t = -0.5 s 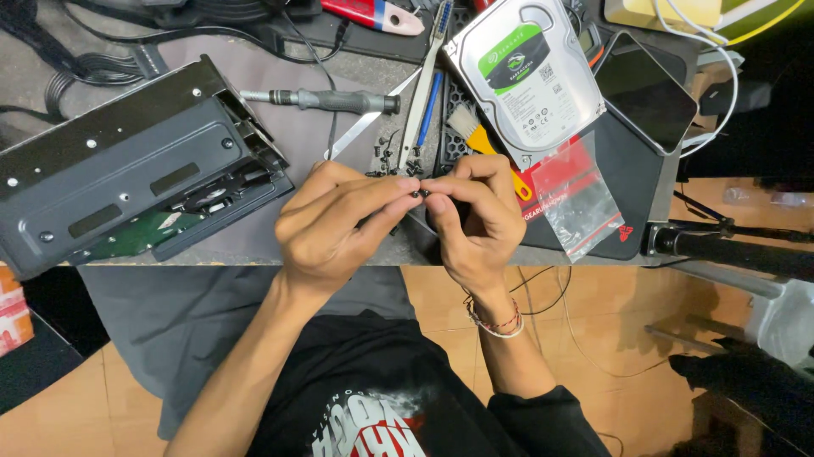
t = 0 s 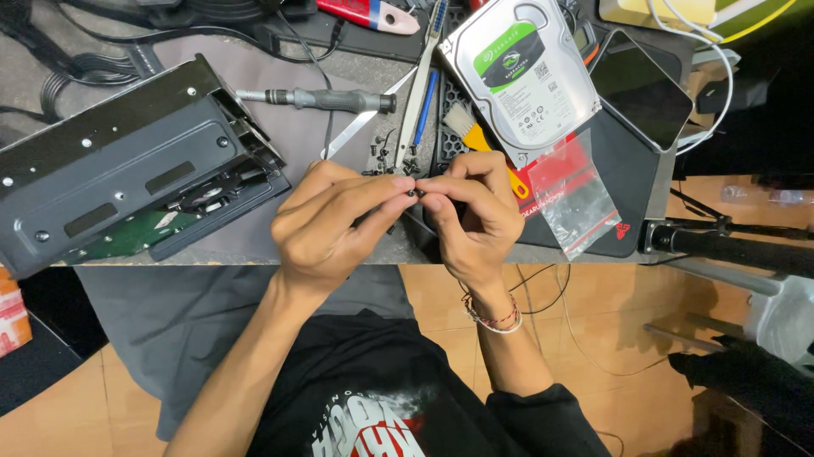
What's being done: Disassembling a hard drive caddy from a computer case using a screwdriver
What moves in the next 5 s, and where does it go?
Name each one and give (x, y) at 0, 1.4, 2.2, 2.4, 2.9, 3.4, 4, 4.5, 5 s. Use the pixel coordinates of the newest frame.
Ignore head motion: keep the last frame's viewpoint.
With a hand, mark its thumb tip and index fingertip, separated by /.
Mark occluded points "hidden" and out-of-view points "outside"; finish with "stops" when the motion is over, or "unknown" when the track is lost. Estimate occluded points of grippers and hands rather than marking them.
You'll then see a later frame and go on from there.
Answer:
small black screw: (415, 193) (418, 185) (404, 172) (402, 171) (398, 167) (404, 170) hidden hidden hidden
left hand: (408, 185)/(400, 179) (404, 176)/(406, 179) (396, 165)/(393, 170) (388, 163)/(398, 170) (389, 166)/(393, 163) (390, 166)/(396, 172) (385, 161)/(385, 163) (370, 152)/(376, 151) (350, 154)/(349, 156)
right hand: (430, 193)/(426, 178) (434, 188)/(428, 184) (428, 164)/(427, 160) (430, 163)/(427, 159) (430, 163)/(427, 159) (429, 163)/(426, 159) (431, 160)/(427, 158) (436, 157)/(433, 148) (362, 112)/(360, 94)

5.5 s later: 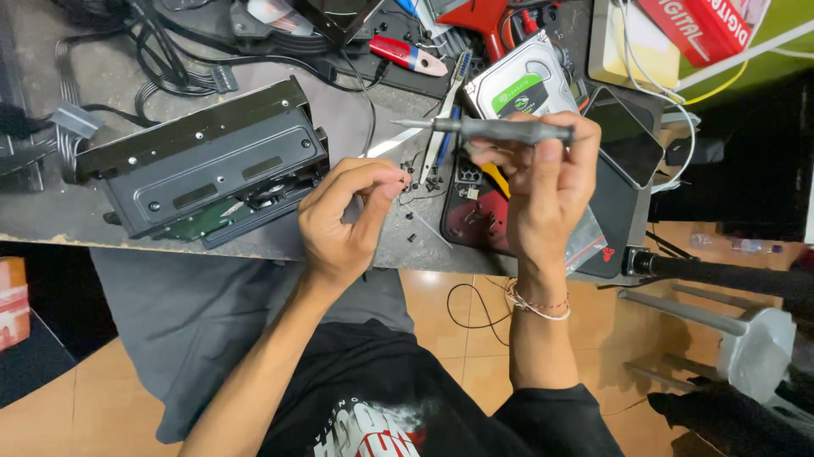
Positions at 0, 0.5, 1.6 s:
gray precision screwdriver: (486, 129) (475, 219) (347, 277)
left hand: (399, 177)/(403, 177) (339, 257)/(353, 246) (258, 291)/(271, 266)
right hand: (557, 144)/(551, 119) (566, 204)/(553, 185) (375, 280)/(455, 218)

